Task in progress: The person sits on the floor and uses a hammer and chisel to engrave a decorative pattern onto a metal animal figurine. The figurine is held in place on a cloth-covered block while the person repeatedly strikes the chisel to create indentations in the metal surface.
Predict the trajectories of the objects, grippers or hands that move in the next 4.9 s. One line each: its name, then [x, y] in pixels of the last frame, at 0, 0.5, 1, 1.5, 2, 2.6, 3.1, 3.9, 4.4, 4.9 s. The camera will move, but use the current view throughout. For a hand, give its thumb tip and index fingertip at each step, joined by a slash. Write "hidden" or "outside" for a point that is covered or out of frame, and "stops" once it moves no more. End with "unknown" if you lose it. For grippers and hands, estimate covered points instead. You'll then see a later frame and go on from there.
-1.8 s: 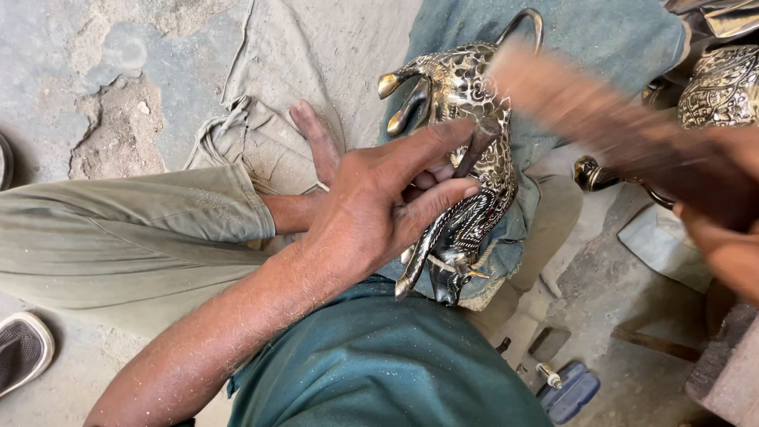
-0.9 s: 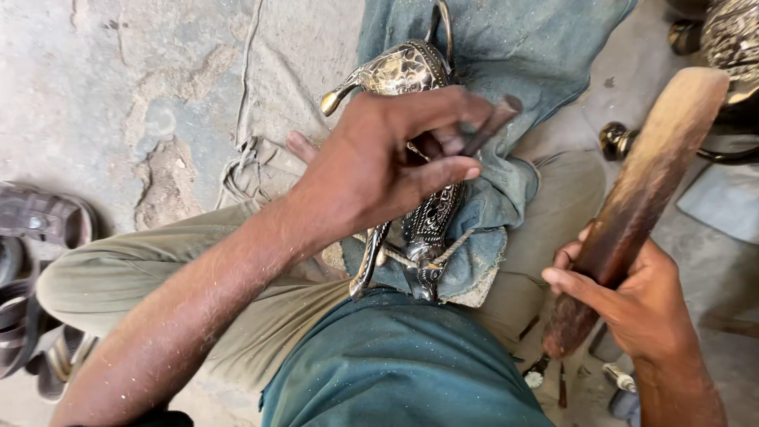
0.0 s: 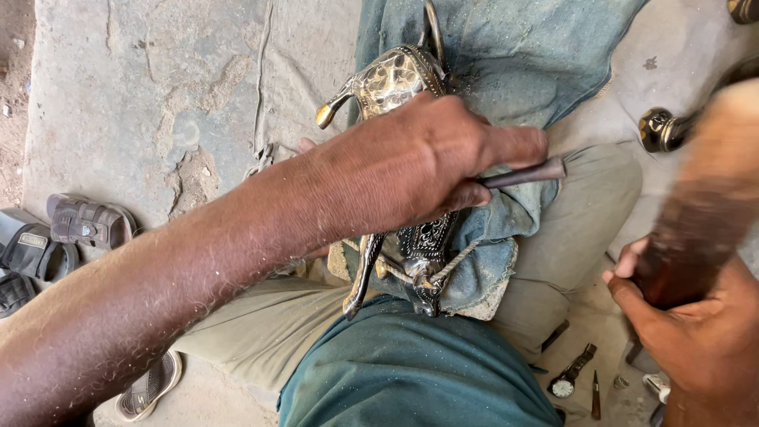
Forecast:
metal chisel: [519, 176] [519, 175] [523, 182] [528, 189] [530, 200] [531, 207] [529, 211] [528, 214] [530, 211] [513, 193]
wooden mallet stick: [706, 208] [679, 211] [651, 214] [665, 271] [620, 244] [653, 301] [663, 266] [620, 262] [674, 284] [648, 265]
left hand: [508, 193]/[561, 149] [490, 203]/[544, 152] [497, 214]/[560, 160] [494, 226]/[559, 176] [491, 229]/[560, 186] [490, 229]/[554, 190] [485, 232]/[547, 196] [480, 232]/[543, 200] [488, 229]/[557, 197] [498, 218]/[518, 175]
right hand: [613, 272]/[635, 254] [610, 285]/[629, 261] [607, 279]/[622, 260] [575, 280]/[593, 271] [568, 289]/[591, 275] [571, 286]/[590, 284] [555, 287]/[580, 276] [555, 292]/[576, 279] [564, 286]/[592, 272] [571, 300]/[602, 272]

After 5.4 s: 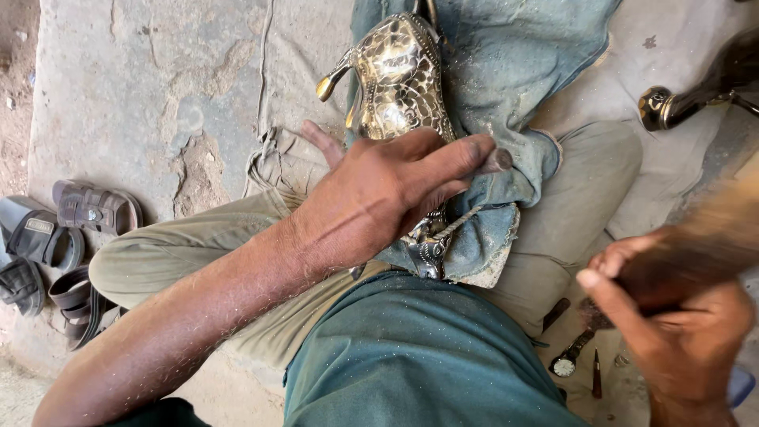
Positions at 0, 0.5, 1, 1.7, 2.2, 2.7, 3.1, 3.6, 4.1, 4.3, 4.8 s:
metal chisel: [491, 161] [496, 167] [499, 175] [509, 189] [512, 195] [509, 192] [505, 194] [511, 190] [482, 131] [487, 134] [500, 148]
wooden mallet stick: [694, 255] [684, 209] [596, 231] [700, 294] [686, 336] [700, 303] [587, 257] [594, 251] [697, 281] [688, 213] [719, 217]
left hand: [463, 188]/[485, 145] [459, 193]/[490, 146] [465, 193]/[499, 159] [465, 181]/[512, 175] [465, 172]/[509, 178] [459, 170]/[514, 175] [459, 172]/[520, 176] [481, 161]/[528, 168] [465, 165]/[467, 129] [469, 169]/[481, 126] [468, 177]/[497, 137]
right hand: [591, 274]/[619, 251] [600, 275]/[637, 263] [588, 287]/[622, 279] [580, 293]/[611, 282] [588, 287]/[611, 292] [577, 297]/[610, 288] [573, 304]/[603, 295] [563, 299]/[583, 298] [622, 274]/[662, 247] [632, 251]/[661, 234] [646, 237]/[673, 216]

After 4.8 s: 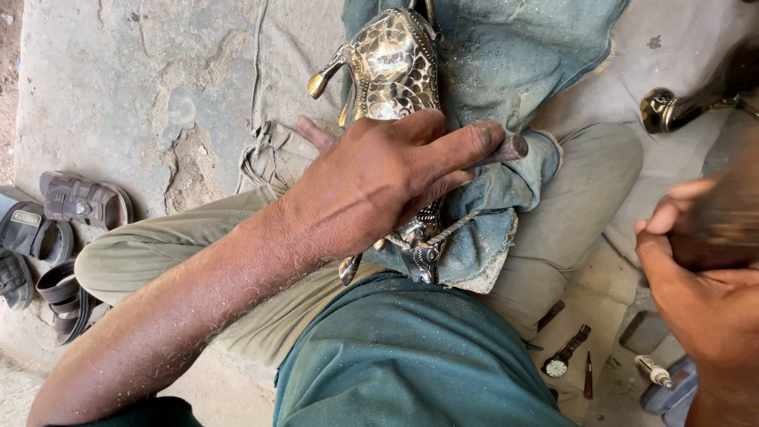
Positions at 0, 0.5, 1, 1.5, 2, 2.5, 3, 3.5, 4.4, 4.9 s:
metal chisel: [500, 152] [508, 164] [506, 174] [506, 175] [504, 169] [504, 163] [504, 163] [507, 159] [479, 146] [492, 169]
wooden mallet stick: [723, 225] [648, 197] [605, 209] [602, 210] [604, 210] [674, 271] [704, 227] [691, 214] [669, 265] [630, 209]
left hand: [467, 181]/[498, 140] [472, 188]/[502, 152] [473, 187]/[508, 160] [476, 178]/[524, 154] [487, 170]/[525, 150] [486, 169]/[534, 141] [486, 167]/[535, 141] [485, 160]/[536, 134] [463, 174]/[478, 135] [475, 191]/[507, 148]
right hand: [647, 243]/[676, 222] [632, 243]/[652, 230] [620, 244]/[643, 236] [610, 245]/[634, 238] [610, 245]/[632, 233] [600, 242]/[631, 230] [597, 247]/[631, 223] [598, 242]/[628, 220] [605, 270]/[658, 229] [639, 278]/[651, 260]

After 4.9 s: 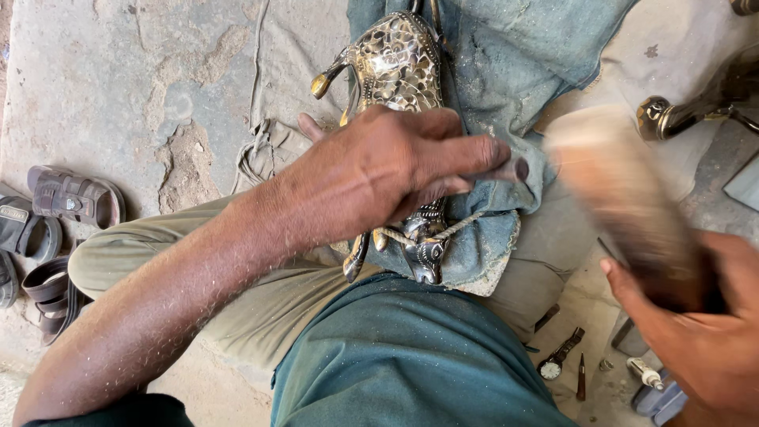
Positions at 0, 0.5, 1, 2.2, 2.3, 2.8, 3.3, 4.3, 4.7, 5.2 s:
metal chisel: [500, 171] [422, 152] [427, 154] [328, 164] [326, 120] [376, 4] [357, 12] [408, 25] [339, 218] [337, 277]
wooden mallet stick: [629, 213] [684, 205] [735, 101] [563, 250] [569, 250] [595, 256] [713, 98] [547, 15] [544, 19] outside
engraved brass cow figurine: [401, 97] [401, 97] [401, 97] [401, 97] [401, 97] [430, 123] [421, 127] [451, 153] [443, 146] [433, 157]
thin rope loop: [419, 241] [419, 241] [419, 241] [419, 241] [419, 241] [419, 241] [419, 241] [419, 241] [419, 241] [404, 265]
blue-green cloth: [489, 89] [489, 89] [489, 89] [489, 89] [489, 89] [489, 89] [489, 89] outside [488, 111] [488, 111]
left hand: [483, 193]/[515, 151] [435, 184]/[405, 162] [433, 185]/[406, 166] [359, 177]/[345, 159] [348, 136]/[351, 114] outside outside/[377, 11] outside/[414, 24] [379, 216]/[370, 197] [372, 273]/[367, 226]
right hand: [637, 282]/[648, 264] [619, 264]/[658, 206] [654, 212]/[674, 159] [538, 275]/[557, 245] [536, 273]/[558, 244] [556, 268]/[580, 247] [615, 172]/[656, 128] [533, 33]/[522, 20] [530, 39]/[524, 39] [509, 21]/outside

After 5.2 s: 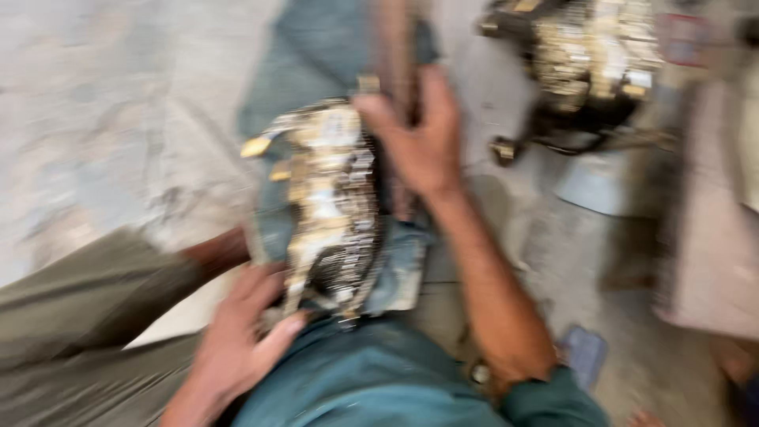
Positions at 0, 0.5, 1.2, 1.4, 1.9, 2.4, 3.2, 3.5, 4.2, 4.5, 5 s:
metal chisel: [263, 329] [267, 381] [274, 291] [278, 294] [313, 346] [325, 356] [228, 214] [287, 163] [294, 156] [298, 162] [298, 165]
wooden mallet stick: [397, 83] [377, 73] [397, 95] [390, 96] [379, 105] [375, 116] [379, 105] [383, 109] [446, 63] [340, 105] [480, 59]
engraved brass cow figurine: [334, 202] [330, 207] [318, 202] stops
thin rope loop: [310, 308] [318, 327] [311, 296] [309, 303] [354, 297] [357, 299] [323, 272] stops
left hand: [298, 322]/[286, 278] [302, 352]/[266, 334] [305, 296]/[278, 269] [309, 313]/[277, 274] [300, 344]/[320, 304] [344, 327]/[337, 300] [251, 233]/[252, 209] [301, 199]/[290, 172] [318, 177]/[292, 164] [320, 181]/[294, 176] [324, 190]/[295, 187]
right hand: [374, 99]/[394, 82] [350, 97]/[372, 76] [371, 97]/[374, 83] [366, 95]/[369, 86] [333, 129]/[353, 87] [351, 107]/[354, 105] [363, 108]/[366, 104] [370, 116]/[372, 108] [431, 93]/[411, 68] [420, 111]/[402, 78] [451, 82]/[451, 69]

